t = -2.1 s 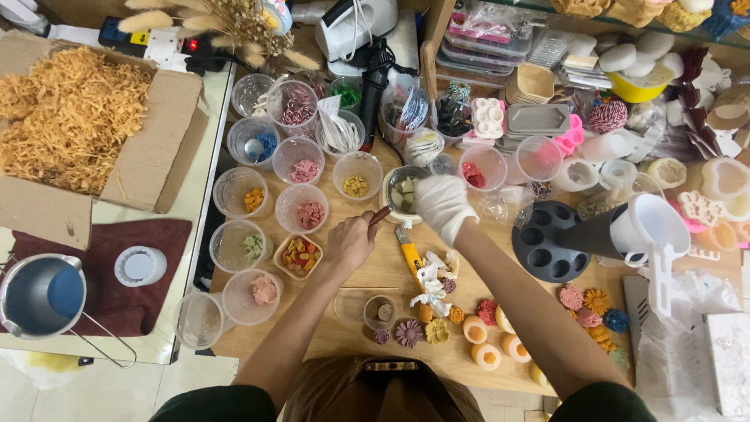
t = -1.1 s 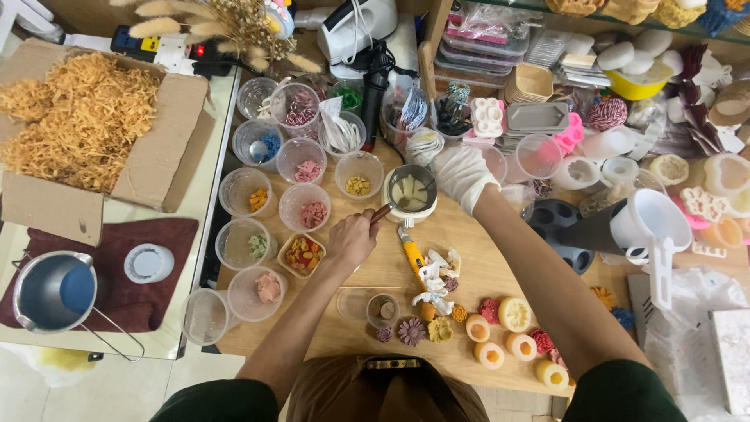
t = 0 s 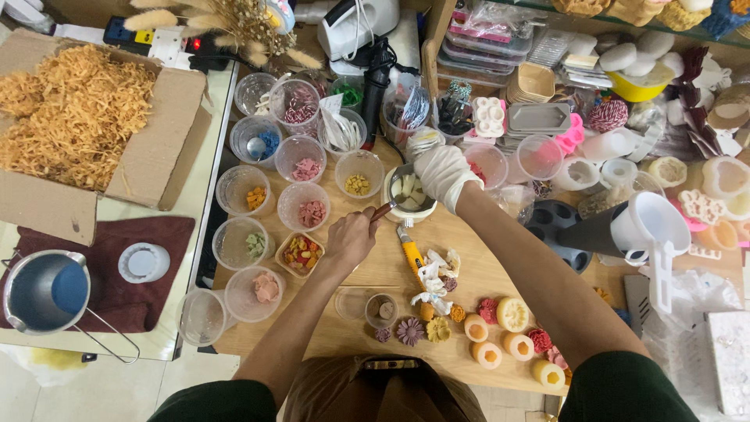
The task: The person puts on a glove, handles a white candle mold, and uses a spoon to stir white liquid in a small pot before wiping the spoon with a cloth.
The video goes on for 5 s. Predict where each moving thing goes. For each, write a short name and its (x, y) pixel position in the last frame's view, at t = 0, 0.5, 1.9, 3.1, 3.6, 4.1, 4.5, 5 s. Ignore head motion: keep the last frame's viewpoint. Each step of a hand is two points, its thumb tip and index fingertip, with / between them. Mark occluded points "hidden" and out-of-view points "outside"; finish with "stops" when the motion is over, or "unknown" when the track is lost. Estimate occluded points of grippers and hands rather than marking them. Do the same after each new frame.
right hand: (429, 173)/(431, 173) (442, 167)/(446, 166) (439, 173)/(442, 171) (438, 182)/(444, 185) (439, 189)/(443, 192) (442, 192)/(446, 195) (434, 196)/(438, 199) (442, 190)/(447, 196)

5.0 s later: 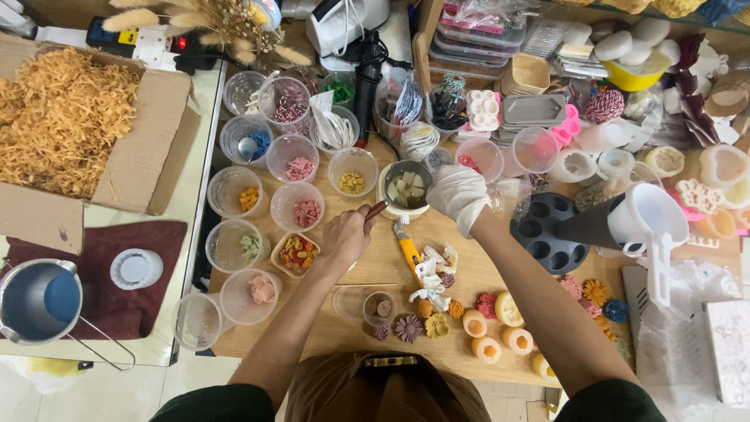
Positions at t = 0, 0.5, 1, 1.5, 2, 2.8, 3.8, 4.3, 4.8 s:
right hand: (438, 185)/(444, 191) (435, 180)/(443, 184) (428, 172)/(434, 173) (417, 183)/(419, 177) (408, 174)/(410, 177) (443, 178)/(449, 179) (439, 178)/(444, 180) (446, 170)/(450, 174) (439, 167)/(441, 170)

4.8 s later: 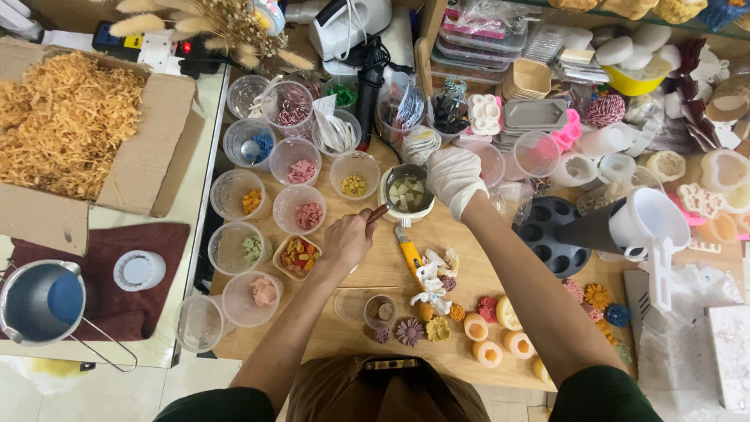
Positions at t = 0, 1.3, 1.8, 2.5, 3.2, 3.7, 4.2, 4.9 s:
right hand: (440, 169)/(441, 172) (437, 163)/(440, 166) (435, 167)/(438, 169) (432, 179)/(438, 179) (436, 178)/(439, 179) (422, 181)/(430, 180) (431, 178)/(440, 183) (432, 182)/(440, 189)

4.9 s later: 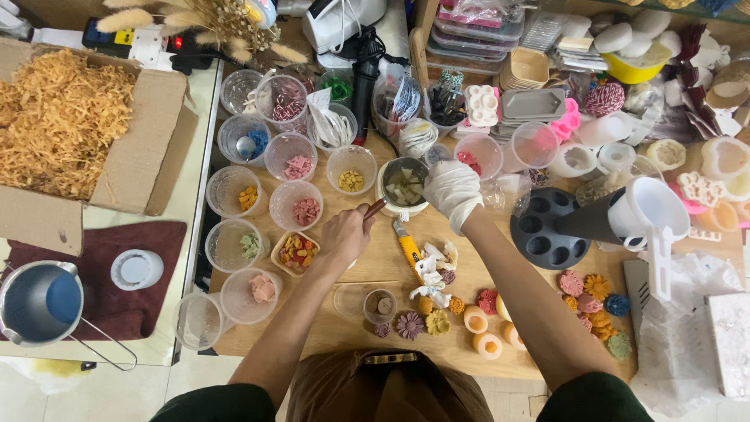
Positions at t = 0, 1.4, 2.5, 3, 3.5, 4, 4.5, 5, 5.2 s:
small gold spoon: (417, 182) (430, 185) (421, 177) (421, 179) (426, 191) (422, 186) (420, 194) (412, 200) (409, 201)
left hand: (369, 220)/(364, 216) (371, 220)/(365, 214) (371, 221)/(365, 217) (370, 219)/(366, 216) (370, 220)/(366, 216) (370, 220)/(363, 206) (348, 244)/(333, 220) (330, 251)/(330, 236) (328, 253)/(328, 228)
right hand: (430, 177)/(438, 183) (447, 176)/(454, 180) (436, 183)/(442, 190) (435, 175)/(443, 183) (443, 182)/(451, 187) (433, 178)/(442, 185) (428, 186)/(425, 186) (427, 183)/(425, 180) (425, 179)/(425, 179)

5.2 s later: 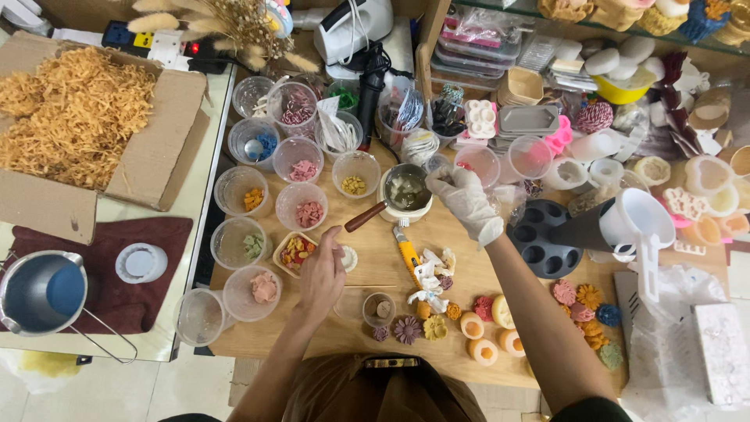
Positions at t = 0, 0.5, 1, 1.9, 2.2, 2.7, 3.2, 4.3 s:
small metal pot with wooden handle: (408, 188) (408, 188) (409, 189) (403, 179) (422, 188) (440, 191) (441, 197) (427, 201)
small gold spoon: (422, 191) (441, 191) stops
crumpled stained tissue: (429, 284) (429, 284) (429, 284) (423, 216) (419, 231) (407, 229) (466, 244) (464, 199)
left hand: (336, 251)/(337, 227) (344, 254)/(337, 229) (384, 223)/(371, 218) (372, 225)/(366, 229) (384, 235)/(373, 244) (392, 237)/(381, 239) (390, 240)/(381, 241) (372, 246)/(368, 238)
right hand: (430, 184)/(430, 184) (450, 188)/(447, 182) (470, 204)/(476, 188) (443, 207)/(434, 207) (482, 197)/(462, 175) (471, 199)/(427, 186) (540, 189)/(482, 161) (506, 161)/(425, 164)

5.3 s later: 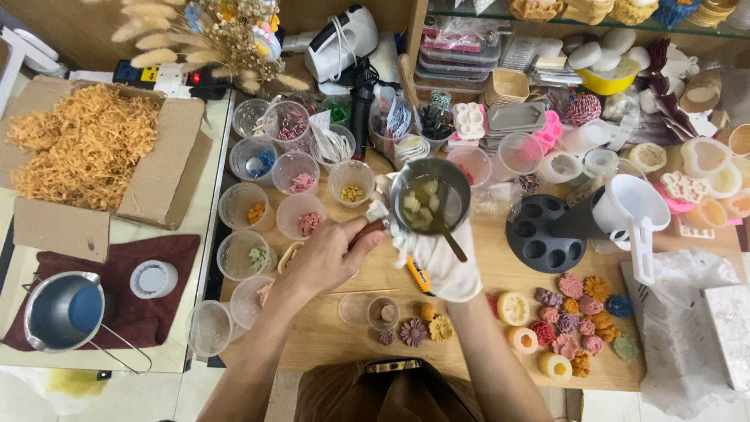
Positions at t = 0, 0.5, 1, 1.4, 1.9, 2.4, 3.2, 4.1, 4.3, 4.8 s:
small metal pot with wooden handle: (430, 197) (410, 203) (407, 196) (366, 168) (401, 184) (406, 198) (406, 198) (406, 198) (406, 198) hidden
crumpled stained tissue: (393, 229) (451, 226) (391, 248) (460, 263) (460, 259) (460, 259) hidden hidden hidden hidden
clean white tissue sheet: hidden hidden hidden hidden hidden hidden outside outside outside (264, 261)
left hand: (379, 235)/(372, 238) (361, 238)/(349, 243) (364, 234)/(353, 237) (340, 207)/(333, 212) (382, 212)/(374, 216) (389, 228)/(370, 206) outside outside outside (210, 242)/(247, 218)
right hand: (434, 198)/(402, 181) (510, 184)/(424, 166) (428, 194)/(394, 183) (498, 234)/(461, 234) (484, 241)/(484, 254) (475, 233)/(467, 231) (276, 28)/(283, 63) outside outside (362, 212)/(354, 199)

